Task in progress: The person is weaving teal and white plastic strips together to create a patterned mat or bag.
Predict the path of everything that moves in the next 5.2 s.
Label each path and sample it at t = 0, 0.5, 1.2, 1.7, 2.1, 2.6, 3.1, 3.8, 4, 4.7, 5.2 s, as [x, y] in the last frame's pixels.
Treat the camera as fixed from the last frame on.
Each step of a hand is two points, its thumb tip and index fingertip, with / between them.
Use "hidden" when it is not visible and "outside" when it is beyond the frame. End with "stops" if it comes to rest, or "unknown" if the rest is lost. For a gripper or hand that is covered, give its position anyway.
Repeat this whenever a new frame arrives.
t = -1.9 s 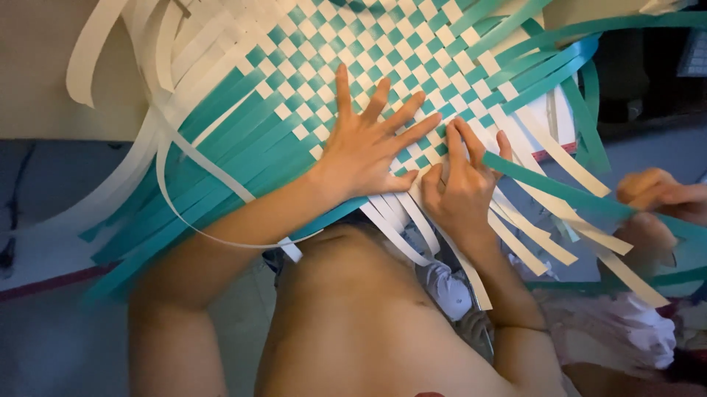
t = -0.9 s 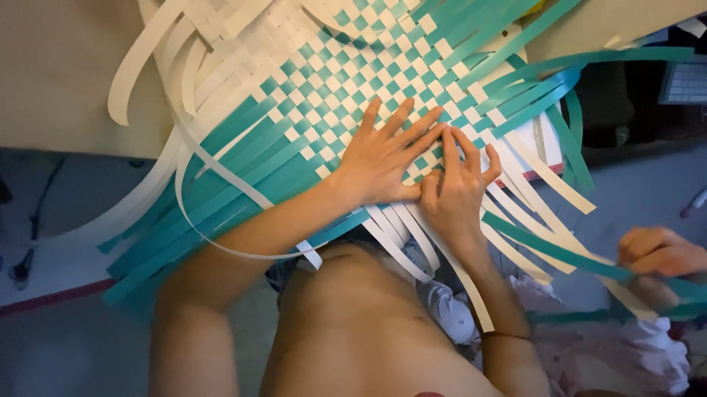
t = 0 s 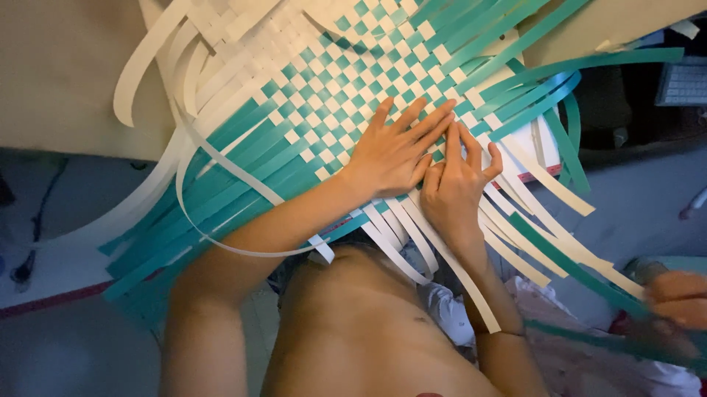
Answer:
loose teal plastic strip: [613, 294] [613, 294] [613, 294] [613, 294] [613, 294] [613, 294] [621, 264] [672, 163] [670, 125] [630, 118] [623, 93]
left hand: [425, 154]/[450, 115] [434, 155]/[452, 114] [432, 149]/[456, 112] [447, 148]/[459, 107] [450, 137]/[464, 97] [449, 140]/[463, 100] [457, 156]/[472, 104] [457, 157]/[478, 114] [457, 157]/[479, 113] unknown
right hand: [444, 161]/[453, 121] [459, 153]/[470, 110] [450, 154]/[466, 114] [462, 133]/[477, 100] [458, 134]/[468, 99] [456, 198]/[453, 154] [607, 244]/[571, 249] [620, 150]/[616, 137] [574, 145]/[565, 143] [552, 123]/[537, 125] [691, 202]/[697, 209]

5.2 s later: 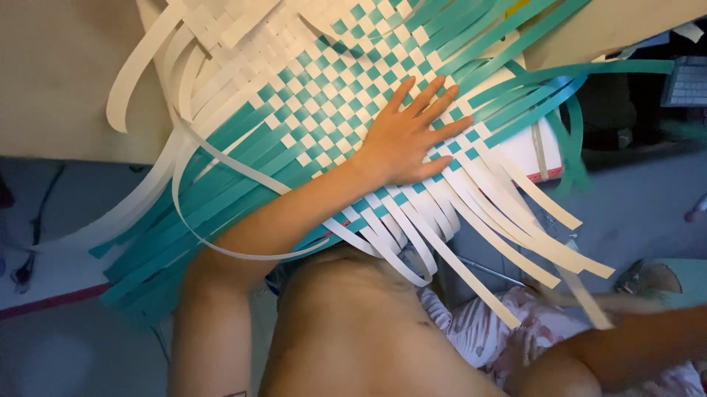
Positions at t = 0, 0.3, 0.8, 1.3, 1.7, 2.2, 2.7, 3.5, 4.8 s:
loose teal plastic strip: [618, 104] [612, 85] [597, 45] [503, 58] [507, 89] [513, 121] [521, 129] [510, 129] [515, 151]
left hand: [456, 161]/[477, 118] [454, 159]/[474, 121] [454, 161]/[472, 119] [450, 160]/[436, 141] [451, 159]/[427, 154] [452, 157]/[436, 145] [451, 158]/[457, 135] [448, 156]/[439, 148] [430, 126]/[421, 113]

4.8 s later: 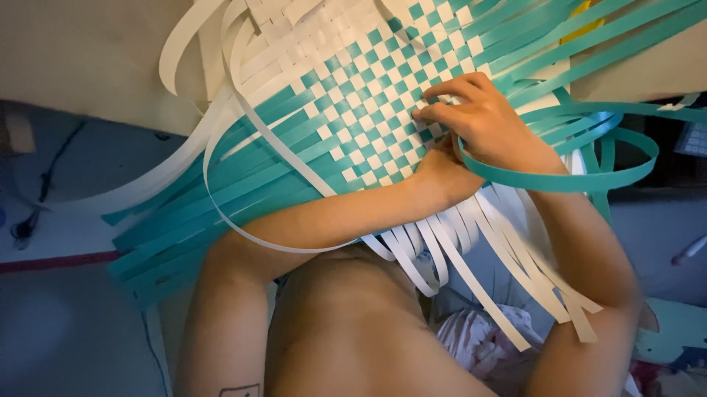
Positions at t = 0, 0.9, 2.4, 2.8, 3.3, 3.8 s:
loose teal plastic strip: [591, 182] [600, 195] [599, 253] [588, 268] [602, 278] [648, 280]
left hand: [468, 137]/[460, 122] [478, 170]/[471, 174] [494, 221]/[497, 206] [499, 239]/[492, 228] [493, 237]/[503, 226] [502, 232]/[508, 226]
right hand: [446, 113]/[420, 112] [442, 130]/[436, 138] [488, 159]/[465, 148] [499, 165]/[466, 161] [507, 174]/[483, 168] [553, 195]/[521, 183]

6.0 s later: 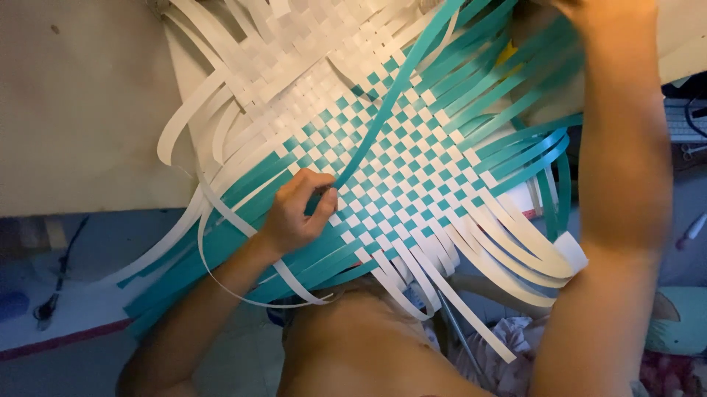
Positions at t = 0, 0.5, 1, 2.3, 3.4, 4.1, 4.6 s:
loose teal plastic strip: [425, 42] [494, 30] [517, 102] [553, 230] [580, 239] [649, 247] [661, 151]
left hand: [334, 191]/[336, 189] [333, 189]/[339, 181] [335, 187]/[340, 177] [348, 201]/[350, 195] [350, 201]/[354, 191] [430, 225]/[428, 223] [434, 218]/[433, 217]

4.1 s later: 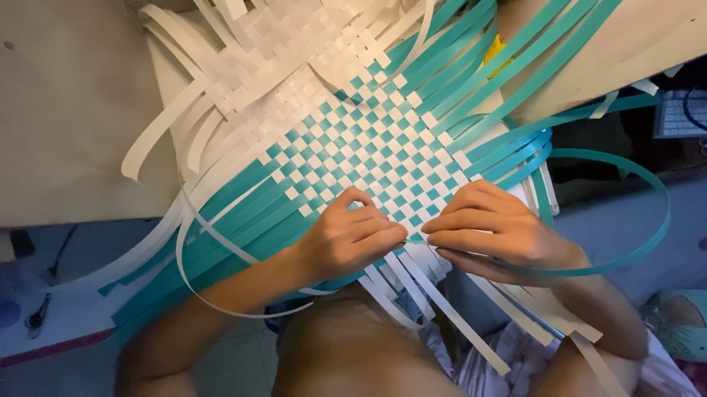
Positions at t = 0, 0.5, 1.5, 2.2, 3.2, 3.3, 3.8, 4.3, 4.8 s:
loose teal plastic strip: [630, 259] [645, 154] [617, 174] [571, 158] [587, 155] [586, 153] [578, 158] [545, 166] [535, 170]
left hand: [405, 235]/[402, 233] [412, 228]/[410, 226] [456, 232]/[477, 207] [460, 229]/[483, 205] [458, 230]/[482, 206] [455, 228]/[478, 208] [457, 231]/[479, 206] [459, 232]/[486, 211] [459, 235]/[484, 203]
right hand: [436, 252]/[427, 238] [518, 223]/[510, 215] [519, 191]/[518, 206] [514, 186]/[519, 213] [508, 193]/[510, 188] [504, 196]/[506, 186] [510, 191]/[511, 209] [503, 190]/[518, 208] [502, 196]/[536, 185]

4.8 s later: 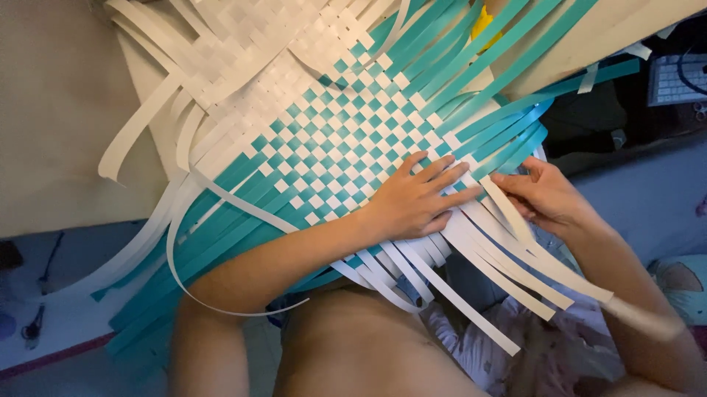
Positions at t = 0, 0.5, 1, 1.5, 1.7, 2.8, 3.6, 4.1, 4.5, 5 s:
loose teal plastic strip: [528, 147] [553, 136] [588, 144] [602, 153] [610, 155] [585, 158] [561, 163] [584, 166] [588, 176] [583, 179]
left hand: [454, 218]/[477, 184] [453, 216]/[475, 192] [451, 216]/[471, 196] [451, 214]/[464, 195] [449, 214]/[462, 195] [452, 217]/[451, 205] [451, 217]/[448, 208] [448, 224]/[439, 220] [445, 225]/[435, 224] [451, 225]/[454, 216]
right hand: [496, 176]/[529, 162] [496, 176]/[496, 161] [521, 172]/[522, 169] [529, 171]/[523, 174] [532, 171]/[525, 173] [520, 181]/[512, 181] [510, 187]/[504, 186] [512, 194]/[507, 191] [517, 202]/[514, 197] [524, 200]/[514, 196]

